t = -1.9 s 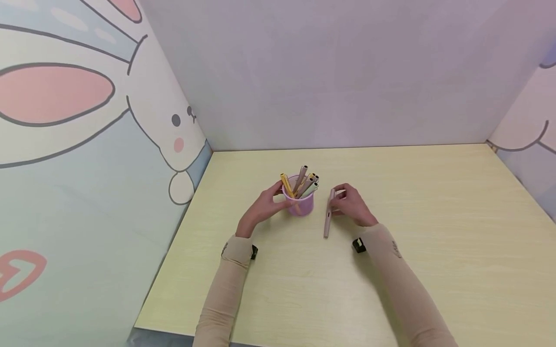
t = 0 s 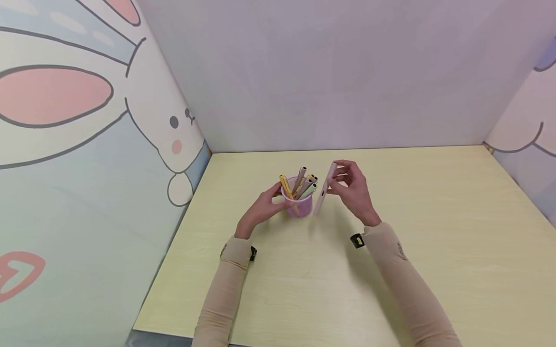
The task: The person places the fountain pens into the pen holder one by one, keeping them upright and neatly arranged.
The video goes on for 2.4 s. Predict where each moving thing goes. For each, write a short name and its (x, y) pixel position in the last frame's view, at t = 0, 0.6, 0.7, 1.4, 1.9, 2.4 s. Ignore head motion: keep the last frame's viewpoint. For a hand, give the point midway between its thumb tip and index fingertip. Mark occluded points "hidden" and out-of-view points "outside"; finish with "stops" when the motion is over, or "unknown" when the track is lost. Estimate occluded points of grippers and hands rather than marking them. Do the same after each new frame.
pale pink fountain pen: (325, 190) (320, 179) (320, 179) (315, 177) (311, 178) (304, 184)
right hand: (334, 172) (329, 168) (328, 167) (326, 165) (320, 166) (315, 169)

